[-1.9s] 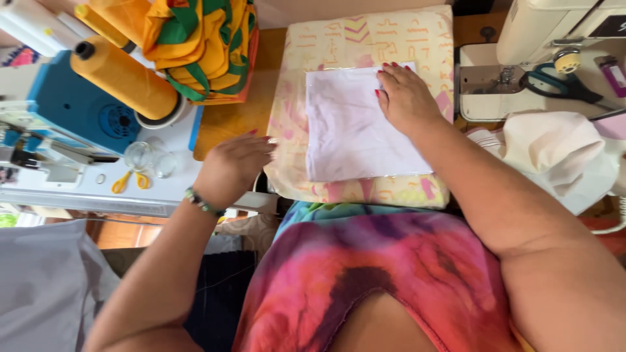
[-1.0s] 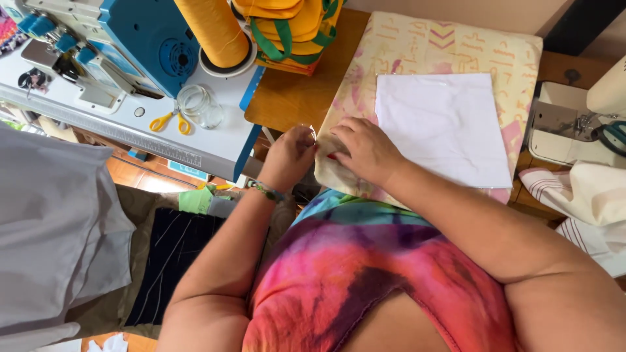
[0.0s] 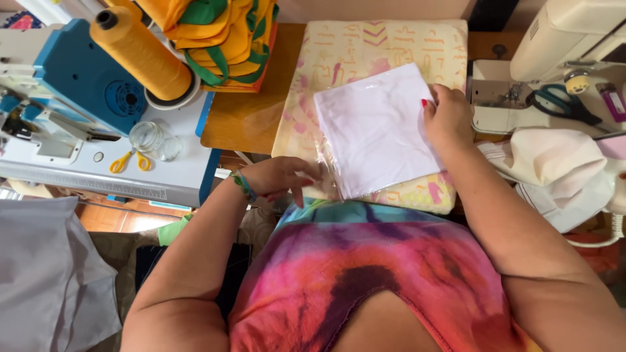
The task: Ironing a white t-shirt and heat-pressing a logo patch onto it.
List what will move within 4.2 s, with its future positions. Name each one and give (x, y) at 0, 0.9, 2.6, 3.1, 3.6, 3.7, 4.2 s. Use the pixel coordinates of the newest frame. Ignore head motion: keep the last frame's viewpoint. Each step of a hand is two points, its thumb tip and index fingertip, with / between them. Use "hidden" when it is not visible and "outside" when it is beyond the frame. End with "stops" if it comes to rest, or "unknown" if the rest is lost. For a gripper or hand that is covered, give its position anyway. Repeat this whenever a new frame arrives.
white t-shirt: (378, 131) (384, 128) (385, 127) (385, 127) (377, 147) (366, 162) (356, 159)
left hand: (308, 175)/(319, 168) (324, 153)/(324, 140) (317, 128)/(345, 118) (300, 140)/(349, 125) (405, 88)/(417, 83) (407, 104)/(410, 98) (328, 113)/(328, 102)

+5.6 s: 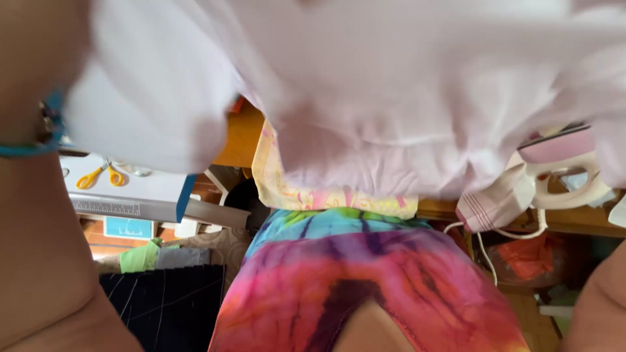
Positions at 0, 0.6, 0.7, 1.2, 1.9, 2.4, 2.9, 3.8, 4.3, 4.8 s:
white t-shirt: hidden (342, 124) (345, 133) (347, 134) (343, 147) (343, 154) stops

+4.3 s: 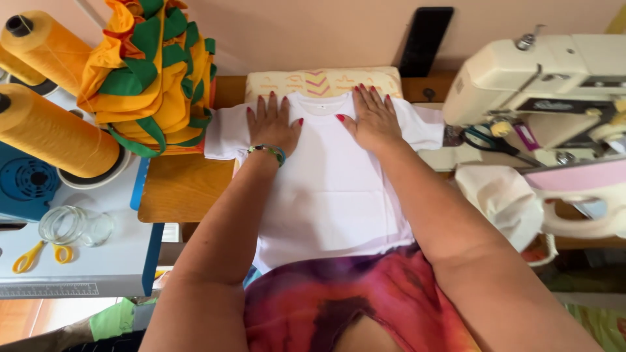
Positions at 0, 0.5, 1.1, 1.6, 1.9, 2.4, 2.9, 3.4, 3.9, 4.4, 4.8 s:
pink and white iron: (582, 198) (582, 198) (605, 182) outside (618, 172) (381, 176) (384, 134) (388, 148) (371, 186) (327, 129) (298, 118)
left hand: (300, 118)/(284, 98) (352, 146)/(335, 115) (404, 215)/(396, 174) (395, 245)/(400, 206) (301, 161)/(296, 136) (287, 155)/(280, 134) (287, 155)/(280, 132) (286, 155)/(281, 133) (277, 152)/(273, 131) (262, 157)/(258, 128) (259, 155)/(258, 131)
right hand: (340, 114)/(356, 89) (520, 194)/(538, 182) (593, 213)/(619, 209) outside (609, 247)/(619, 228) (377, 150)/(380, 131) (387, 89)/(389, 75) (393, 109)/(393, 98) (374, 159)/(367, 130) (317, 118)/(339, 90) (286, 87)/(308, 78)

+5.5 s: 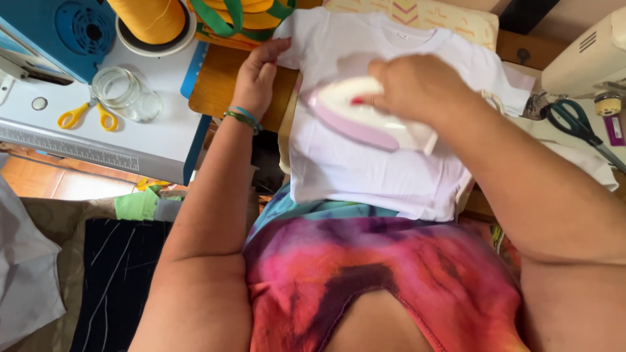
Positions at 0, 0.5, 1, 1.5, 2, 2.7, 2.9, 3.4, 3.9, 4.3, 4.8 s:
pink and white iron: (370, 117) (368, 96) (342, 134) (424, 114) (427, 117) (408, 169) (421, 119) (393, 88) (378, 88) (388, 109) (364, 57)
left hand: (273, 71)/(288, 45) (262, 49)/(275, 43) (233, 36)/(241, 57) (234, 35)/(244, 56) (233, 38)/(242, 59) (234, 40)/(243, 60) (236, 40)/(243, 60) (274, 60)/(271, 69) (297, 66)/(289, 71) (298, 68)/(293, 68) (295, 69)/(289, 72)
right hand: (353, 103)/(385, 86) (352, 88)/(383, 66) (334, 134)/(357, 108) (414, 111)/(435, 93) (419, 119)/(445, 97) (411, 167)/(434, 146) (412, 115)/(442, 90) (376, 78)/(409, 60) (362, 87)/(389, 66) (380, 92)/(404, 79) (362, 13)/(378, 8)

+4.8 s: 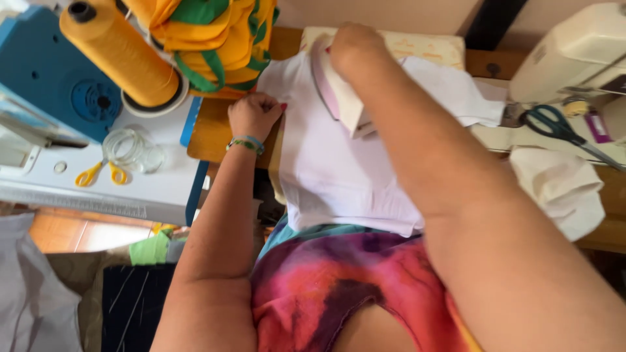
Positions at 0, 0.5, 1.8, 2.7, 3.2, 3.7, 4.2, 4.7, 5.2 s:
pink and white iron: (339, 90) (416, 163) (434, 90) (397, 156) (576, 165) outside outside stops
left hand: (280, 108)/(275, 111) (281, 109)/(277, 109) (281, 110)/(278, 115) (279, 110)/(274, 111) (268, 110)/(263, 109) stops
right hand: (331, 53)/(346, 47) (402, 134)/(423, 120) (425, 68)/(442, 47) (382, 155)/(398, 136) (585, 197)/(618, 177) outside outside outside outside

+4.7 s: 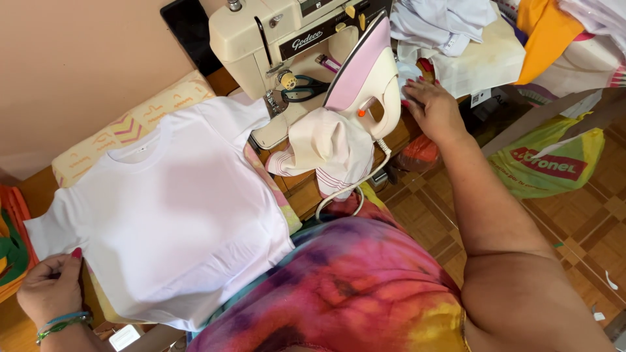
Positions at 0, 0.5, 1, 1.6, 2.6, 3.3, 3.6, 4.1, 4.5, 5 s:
white t-shirt: (178, 213) (178, 213) (178, 213) (178, 213) (178, 213) (178, 213) (178, 213) (194, 206) (197, 206) (189, 209)
blue logo patch: hidden hidden (427, 63) (383, 177) (228, 200) (204, 161) (207, 160) (215, 134) (205, 122) (186, 134)
left hand: (75, 256)/(72, 259) (75, 258)/(74, 260) (75, 256)/(73, 260) (93, 254)/(90, 257) (180, 248)/(175, 241) (149, 247)/(150, 246) (102, 197)/(95, 189) (108, 163)/(100, 163) (102, 164)/(97, 162) (88, 164)/(80, 167)
right hand: (406, 104)/(404, 87) (414, 94)/(406, 89) (439, 63)/(437, 60) (405, 167)/(414, 165) (241, 193)/(240, 185) (215, 151)/(215, 143) (220, 150)/(219, 144) (201, 122)/(198, 120) (184, 116)/(187, 111) (168, 117)/(169, 107)

